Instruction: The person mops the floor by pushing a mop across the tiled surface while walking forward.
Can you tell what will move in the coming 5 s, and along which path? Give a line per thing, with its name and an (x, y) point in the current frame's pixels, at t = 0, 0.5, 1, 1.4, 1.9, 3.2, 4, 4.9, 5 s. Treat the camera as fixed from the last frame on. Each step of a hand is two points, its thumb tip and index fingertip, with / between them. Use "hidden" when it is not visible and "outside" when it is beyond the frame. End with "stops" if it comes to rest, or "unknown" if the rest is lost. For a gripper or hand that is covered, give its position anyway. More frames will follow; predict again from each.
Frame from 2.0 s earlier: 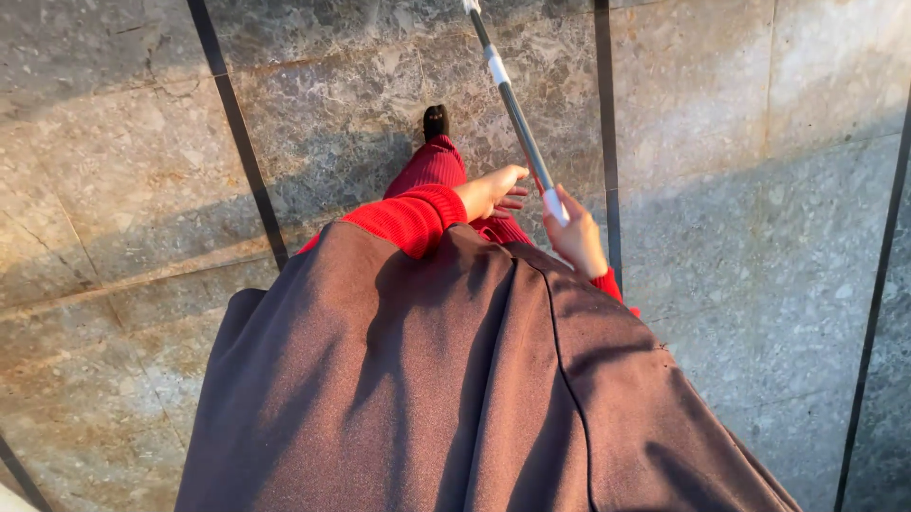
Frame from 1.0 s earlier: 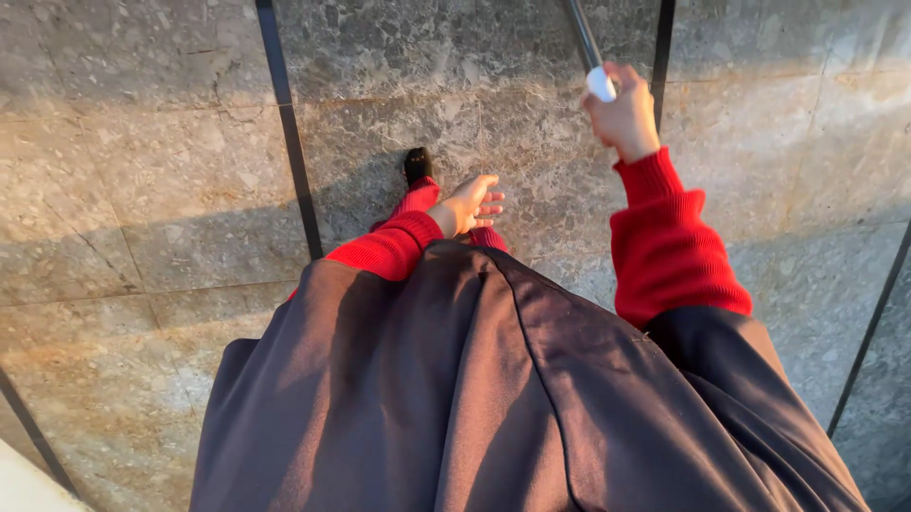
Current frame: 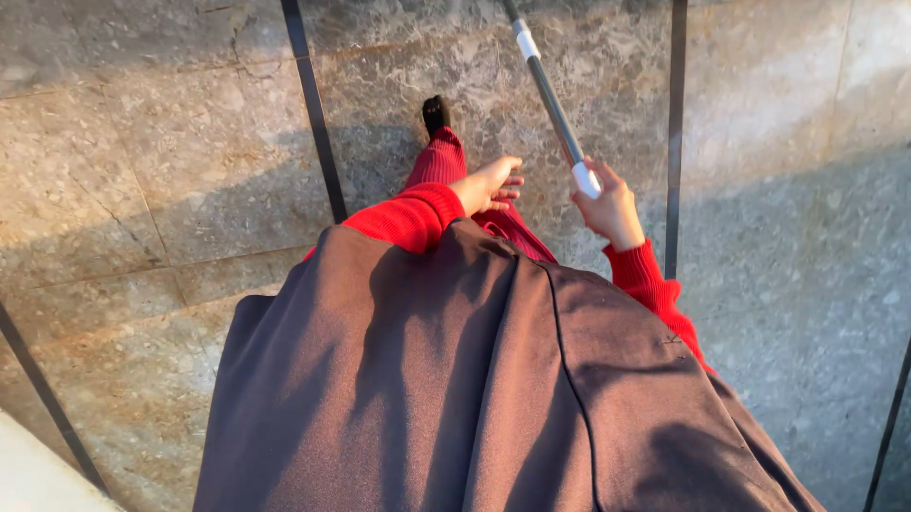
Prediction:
mop with metal pole and white grip: (548, 94) (525, 116) outside outside outside outside outside (271, 143) (257, 133)
left hand: (519, 163)/(520, 168) (491, 152)/(493, 160) (436, 105)/(443, 118) (385, 40)/(397, 55) (390, 122)/(402, 128) (353, 132)/(370, 145) (252, 36)/(290, 57) (339, 186)/(366, 211) (323, 179)/(353, 199)
right hand: (574, 191)/(587, 162) (588, 247)/(600, 213) (508, 45)/(520, 15) outside (417, 4)/outside (359, 38)/(372, 8) outside (346, 271)/(358, 238) (328, 257)/(341, 225)

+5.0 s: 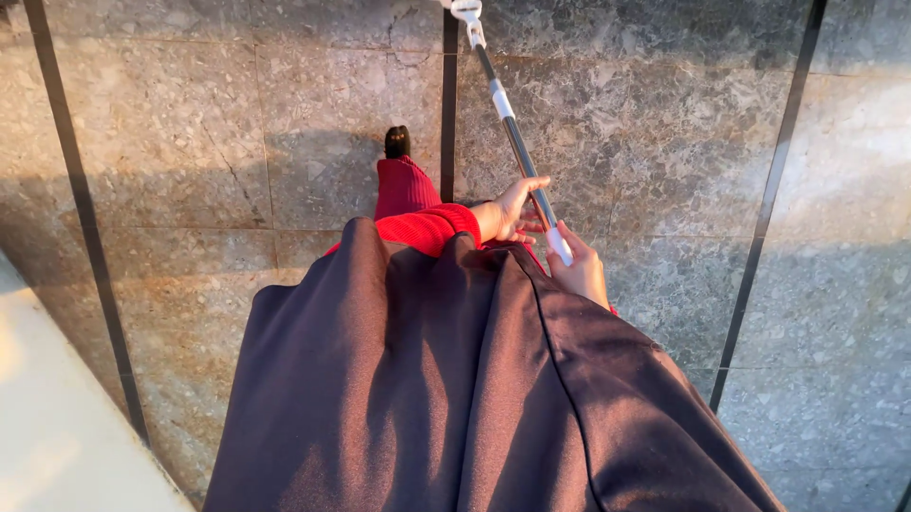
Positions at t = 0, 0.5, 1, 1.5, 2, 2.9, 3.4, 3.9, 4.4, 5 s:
mop with metal pole and white grip: (511, 127) outside outside (412, 92) (389, 166) outside outside (314, 183) (284, 148) outside
left hand: (548, 179)/(549, 200) (442, 67)/(474, 96) (332, 40)/(375, 63) (396, 168)/(426, 188) (381, 183)/(410, 200) (292, 64)/(329, 91) (282, 107)/(317, 122) (340, 192)/(368, 204) (301, 182)/(330, 197) (187, 79)/(230, 98)
right hand: (549, 252)/(562, 224) (475, 68)/(491, 45) outside (430, 170)/(447, 141) (411, 276)/(432, 248) outside (357, 30)/(381, 5) (359, 300)/(380, 264) (310, 254)/(328, 226) outside

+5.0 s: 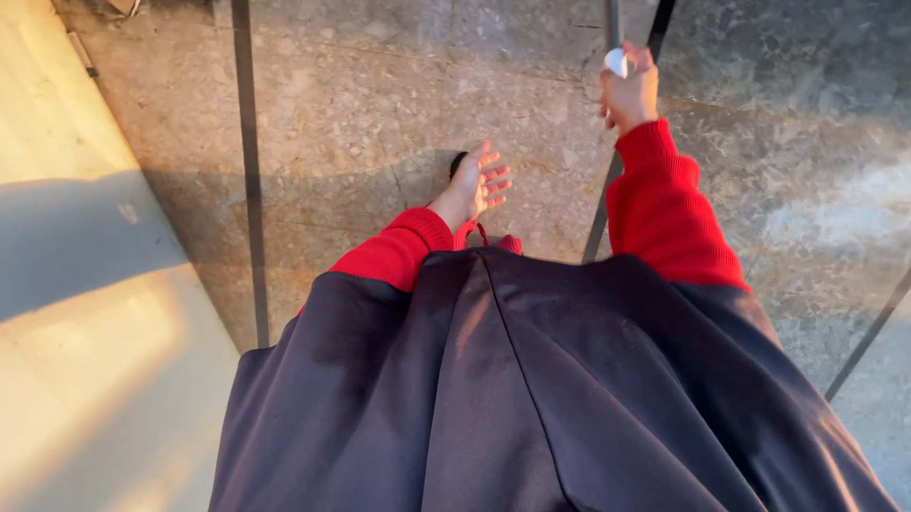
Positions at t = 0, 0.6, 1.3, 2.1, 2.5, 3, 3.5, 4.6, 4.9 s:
mop with metal pole and white grip: (615, 31) (584, 122) (516, 249) (491, 4) (462, 19) (457, 264) (441, 262) (397, 249) (394, 354)
left hand: (486, 146)/(499, 157) (489, 206)/(502, 208) (500, 271)/(508, 271) (387, 180)/(408, 184) (386, 170)/(404, 173) (466, 267)/(478, 268) (421, 274)/(435, 271) (404, 287)/(418, 281) (439, 340)/(449, 330)
right hand: (606, 75)/(622, 49) (581, 179)/(599, 147) (540, 354)/(554, 323) (482, 11)/outside (462, 65)/(483, 34) (512, 361)/(509, 342) (489, 373)/(501, 340) (426, 305)/(430, 262) (454, 430)/(453, 388)

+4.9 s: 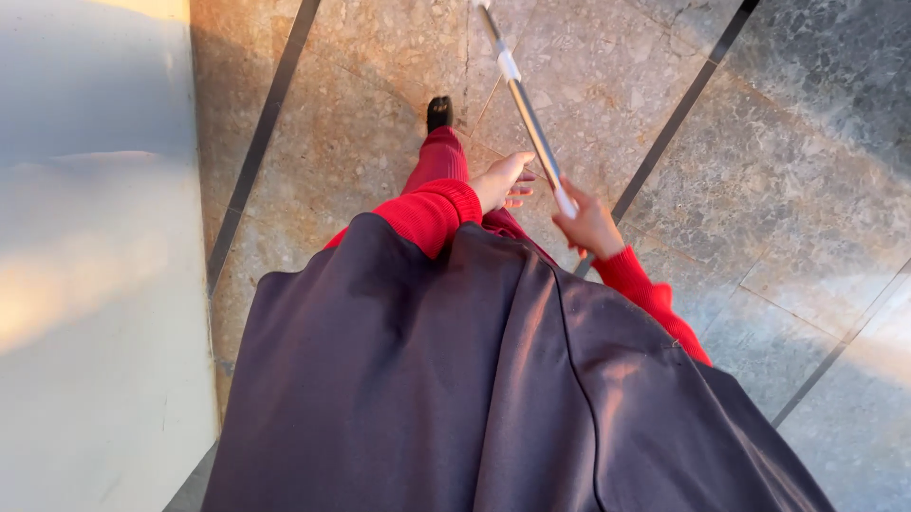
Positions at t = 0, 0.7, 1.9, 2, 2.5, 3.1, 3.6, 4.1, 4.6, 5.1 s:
mop with metal pole and white grip: (522, 104) (496, 85) (389, 169) (393, 201) (348, 181) (297, 110) (375, 203) (394, 207) (352, 72) (352, 151)
left hand: (531, 155)/(531, 165) (441, 153)/(448, 163) (400, 218)/(407, 220) (402, 227)/(409, 228) (349, 231)/(358, 233) (264, 207)/(278, 207) (372, 242)/(382, 242) (362, 251)/(370, 251) (286, 207)/(299, 209) (298, 228)/(310, 227)
right hand: (557, 217)/(564, 174) (597, 186)/(605, 155) (454, 243)/(460, 211) (472, 288)/(478, 255) (419, 265)/(424, 235) (342, 169)/(344, 142) (439, 299)/(448, 278) (440, 322)/(452, 298) (366, 124)/(380, 97) (379, 219)/(389, 187)

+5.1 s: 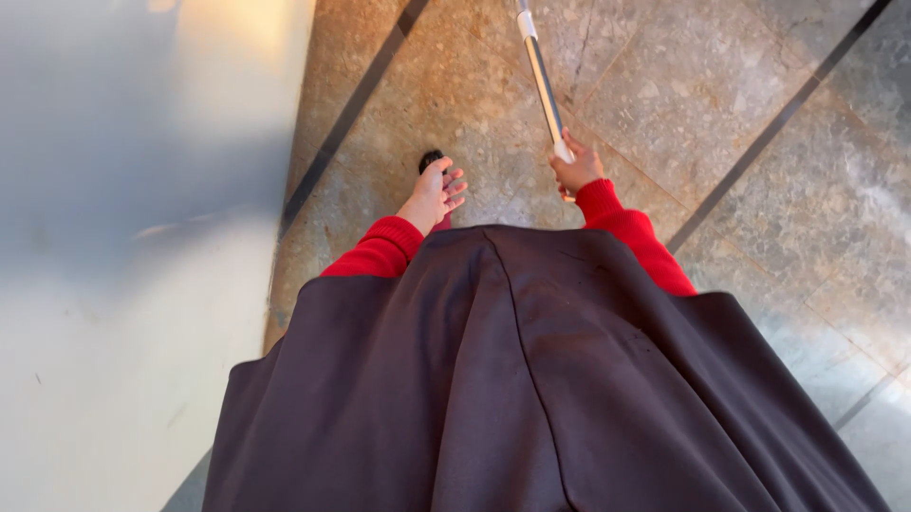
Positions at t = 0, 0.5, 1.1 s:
mop with metal pole and white grip: (542, 78) (528, 265) (472, 193)
left hand: (447, 158)/(452, 162) (493, 240)/(495, 241) (396, 244)/(401, 243)
right hand: (553, 153)/(565, 123) (616, 401)/(618, 368) (512, 266)/(515, 235)

